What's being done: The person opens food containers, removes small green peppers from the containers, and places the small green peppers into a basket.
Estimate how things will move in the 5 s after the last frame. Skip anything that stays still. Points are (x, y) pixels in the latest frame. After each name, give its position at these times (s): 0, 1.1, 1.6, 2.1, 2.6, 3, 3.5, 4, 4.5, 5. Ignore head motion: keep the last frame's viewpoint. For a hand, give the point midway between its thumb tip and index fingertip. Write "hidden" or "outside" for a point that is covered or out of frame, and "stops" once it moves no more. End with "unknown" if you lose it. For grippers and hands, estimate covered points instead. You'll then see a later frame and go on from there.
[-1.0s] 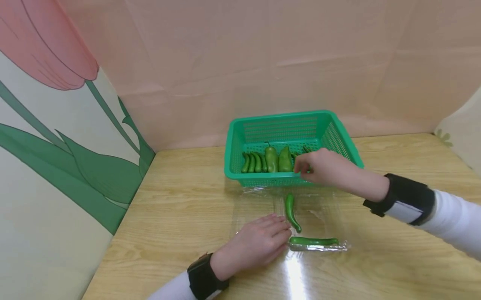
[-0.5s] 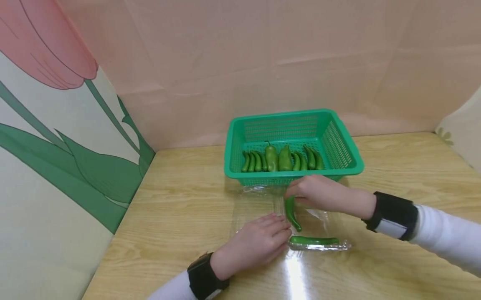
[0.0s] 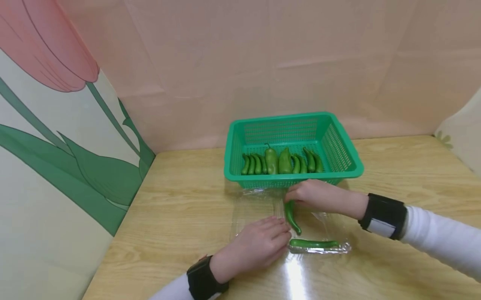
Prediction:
small curved green pepper: (290, 217) (292, 220) (294, 219) (296, 215) (297, 209) (298, 202) (300, 193) (302, 179) (303, 162) (302, 145)
right hand: (302, 205) (306, 217) (309, 216) (311, 214) (315, 208) (316, 203) (317, 194) (318, 183) (319, 166) (317, 147)

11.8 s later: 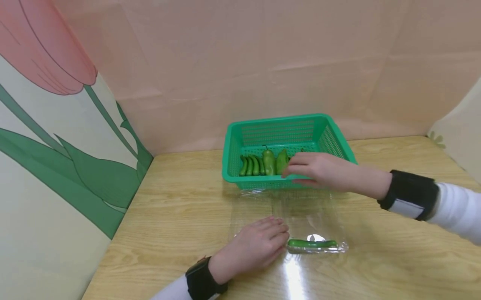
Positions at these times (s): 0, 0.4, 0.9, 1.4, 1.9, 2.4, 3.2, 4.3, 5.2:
small slender green pepper: (312, 244) (312, 244) (312, 244) (313, 245) (313, 245) (311, 240) (310, 238) (310, 228) (301, 202)
right hand: (300, 182) (308, 215) (308, 237) (310, 242) (311, 241) (306, 234) (314, 231) (318, 219) (316, 205)

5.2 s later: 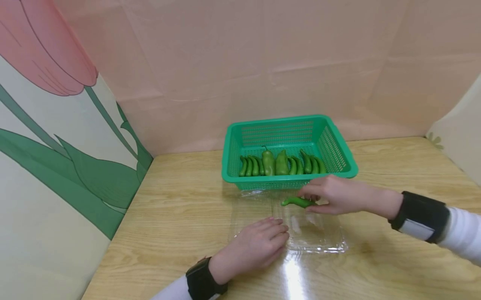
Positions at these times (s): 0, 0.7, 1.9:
small slender green pepper: (300, 202) (301, 161) (313, 142)
right hand: (315, 205) (316, 166) (324, 143)

